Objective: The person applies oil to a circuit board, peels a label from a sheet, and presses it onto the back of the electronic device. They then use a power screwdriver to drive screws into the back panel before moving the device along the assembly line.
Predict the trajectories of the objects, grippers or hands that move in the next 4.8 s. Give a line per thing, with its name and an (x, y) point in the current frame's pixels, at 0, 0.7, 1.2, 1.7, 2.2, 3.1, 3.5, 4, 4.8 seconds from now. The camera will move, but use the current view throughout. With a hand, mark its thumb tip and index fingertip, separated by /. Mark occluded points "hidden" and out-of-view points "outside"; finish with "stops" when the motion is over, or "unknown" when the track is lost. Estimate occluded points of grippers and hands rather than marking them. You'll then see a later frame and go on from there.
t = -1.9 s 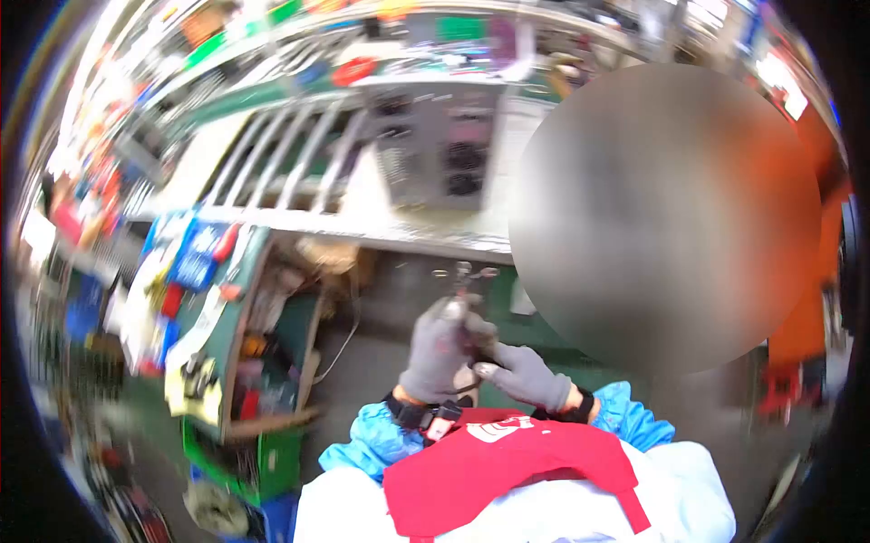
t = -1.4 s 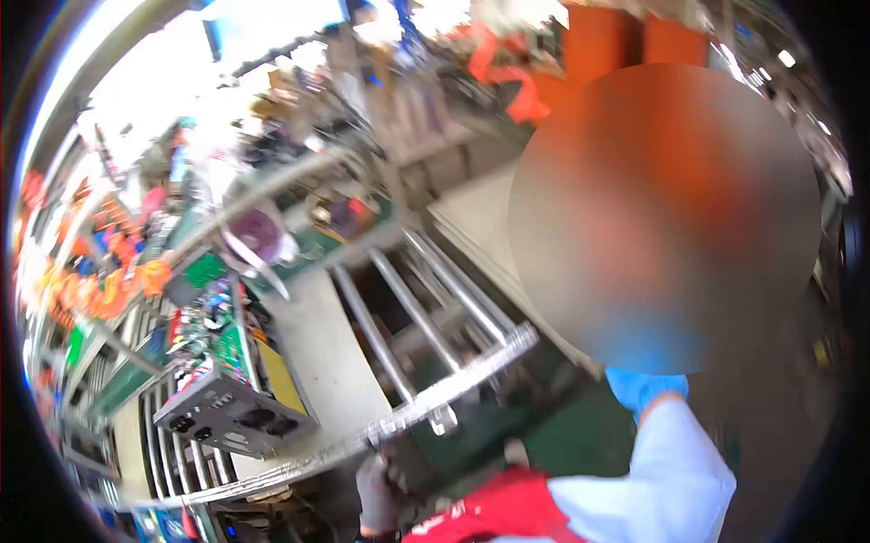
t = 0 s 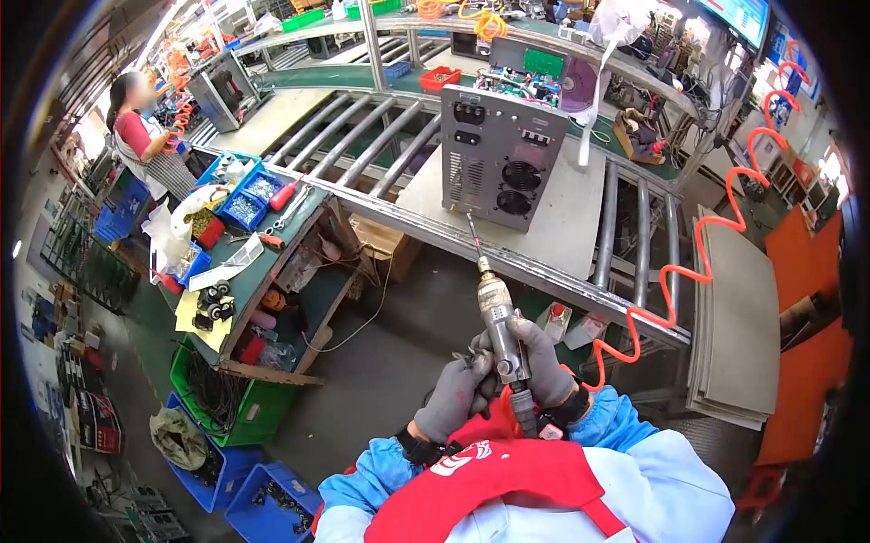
pneumatic screwdriver with orange coiled hose: (503, 333) (474, 204) (460, 181) (455, 175) (457, 168) (444, 195) (449, 171) (453, 165) (436, 198)
black power cable: (469, 364) (449, 202) (446, 165) (442, 165) (448, 152) (431, 170) (430, 165) (438, 162) (414, 165)
left hand: (489, 357)/(496, 375) (466, 185)/(473, 191) (456, 156)/(468, 164) (452, 164)/(464, 166) (455, 144)/(472, 151) (438, 132)/(449, 137) (441, 142)/(452, 157) (451, 145)/(466, 151) (424, 124)/(432, 133)
right hand: (509, 325)/(491, 325) (481, 200)/(469, 210) (455, 175)/(471, 174) (446, 171)/(464, 171) (479, 161)/(445, 163) (437, 193)/(451, 191) (443, 163)/(457, 163) (481, 159)/(442, 161) (426, 200)/(442, 194)

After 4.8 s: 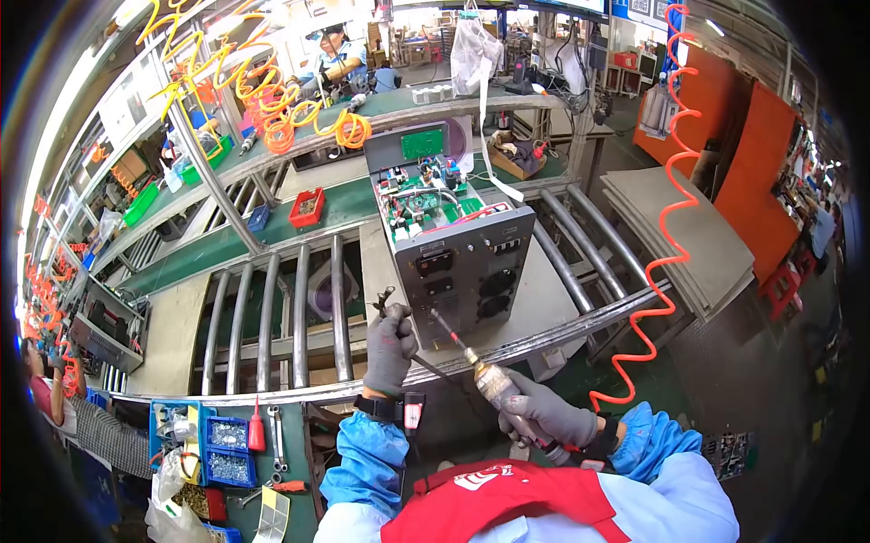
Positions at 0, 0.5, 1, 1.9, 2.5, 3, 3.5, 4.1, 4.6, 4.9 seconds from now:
pneumatic screwdriver with orange coiled hose: (500, 391) (481, 358) (481, 360) (503, 377) (504, 350) (507, 354) (503, 357) (494, 353) (503, 383) (511, 419)
black power cable: (421, 360) (426, 347) (414, 337) (445, 351) (455, 306) (467, 308) (483, 323) (467, 329) (470, 345) (470, 345)
left hand: (398, 309)/(411, 312) (427, 331)/(435, 336) (408, 324)/(422, 329) (417, 302)/(426, 312) (442, 279)/(463, 287) (448, 338)/(453, 343) (507, 405)/(504, 399) (508, 402)/(505, 390) (461, 384)/(469, 374) (417, 351)/(434, 359)
right hand: (506, 405)/(491, 378) (481, 362)/(472, 337) (494, 343)/(469, 368) (508, 382)/(493, 365) (506, 350)/(495, 343) (518, 337)/(497, 363) (508, 351)/(490, 361) (491, 348)/(481, 348) (500, 395)/(490, 364) (512, 440)/(498, 403)

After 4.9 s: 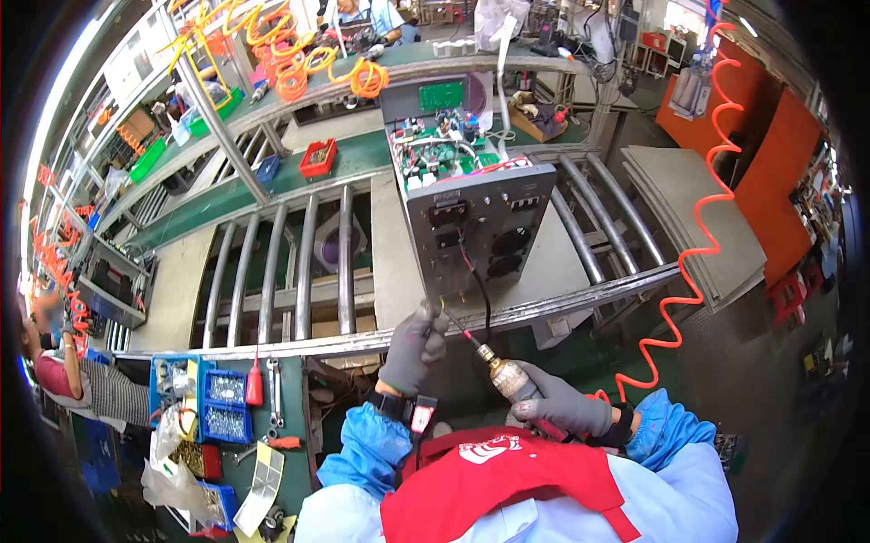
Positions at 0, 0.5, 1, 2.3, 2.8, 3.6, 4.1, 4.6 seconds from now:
pneumatic screwdriver with orange coiled hose: (517, 387) (513, 390) (512, 380) (561, 333) (530, 329) (530, 324) (514, 318) (505, 313)
black power cable: (485, 305) (485, 305) (485, 305) (501, 299) (492, 296) (492, 293) (476, 283) (475, 291)
left hand: (424, 306)/(441, 316) (414, 299)/(430, 310) (436, 293)/(437, 304) (475, 236)/(458, 237) (457, 239)/(452, 250) (455, 241)/(450, 252) (454, 247)/(447, 257) (450, 233)/(452, 249)
right hand: (516, 409)/(504, 369) (511, 412)/(501, 370) (510, 403)/(500, 368) (566, 349)/(547, 320) (531, 338)/(517, 311) (528, 334)/(517, 307) (512, 328)/(502, 307) (509, 305)/(491, 306)

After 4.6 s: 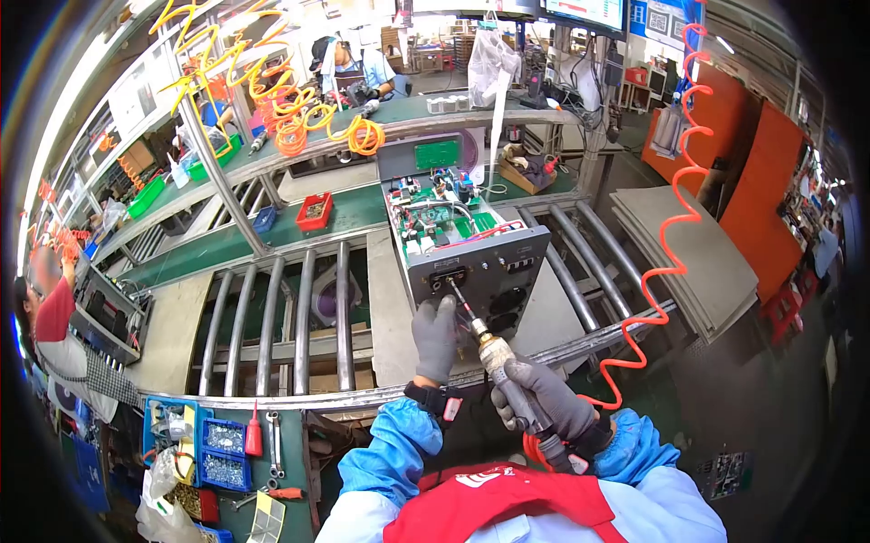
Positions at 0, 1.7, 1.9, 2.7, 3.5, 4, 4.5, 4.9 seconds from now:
pneumatic screwdriver with orange coiled hose: (506, 373) (517, 448) (530, 447) (547, 417) (524, 377) (502, 373) (481, 376) (465, 378)
black power cable: (476, 353) (509, 372) (509, 372) (475, 367) (470, 340) (461, 341) stops
left hand: (450, 298)/(452, 313) (441, 362)/(450, 373) (453, 359)/(452, 377) (459, 346)/(466, 345) (449, 304)/(452, 307) (442, 300)/(447, 305) stops
right hand: (509, 366)/(492, 367) (491, 449)/(499, 443) (508, 454)/(498, 433) (535, 427)/(516, 424) (518, 391)/(506, 365) (498, 378)/(486, 362) (487, 375)/(476, 372) (471, 376)/(465, 373)

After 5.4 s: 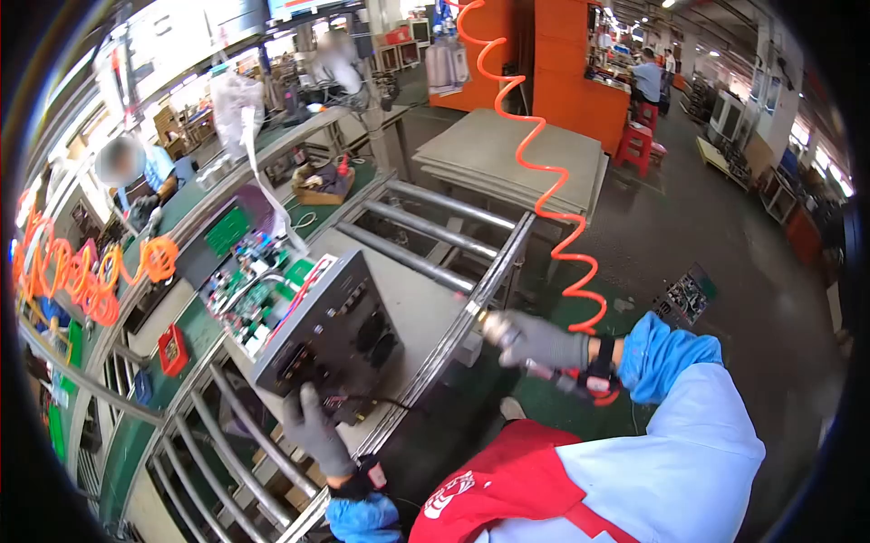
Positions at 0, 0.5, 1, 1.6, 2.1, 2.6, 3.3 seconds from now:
grey open-top electronic device: (299, 312) (281, 322) (284, 325) (343, 285) (354, 293) (372, 288) (367, 302)
pneumatic screwdriver with orange coiled hose: (517, 339) (560, 182) (539, 174) stops
black power cable: (381, 400) (381, 400) (381, 400) (472, 277) (485, 256) hidden hidden
beige pallet board: (374, 339) (374, 339) (374, 339) (374, 339) (384, 336) (383, 327) (359, 309)
left hand: (305, 389)/(307, 389) (295, 414)/(290, 407) (298, 400)/(292, 394) (461, 277)/(437, 277) (333, 387)/(310, 394) (335, 382)/(329, 375) (343, 395)/(334, 406)
right hand: (505, 358)/(496, 332) (560, 192)/(552, 184) (429, 234)/(417, 223) (416, 178)/(405, 179) (465, 292)/(468, 283) (460, 295)/(460, 282) (488, 269)/(493, 267)

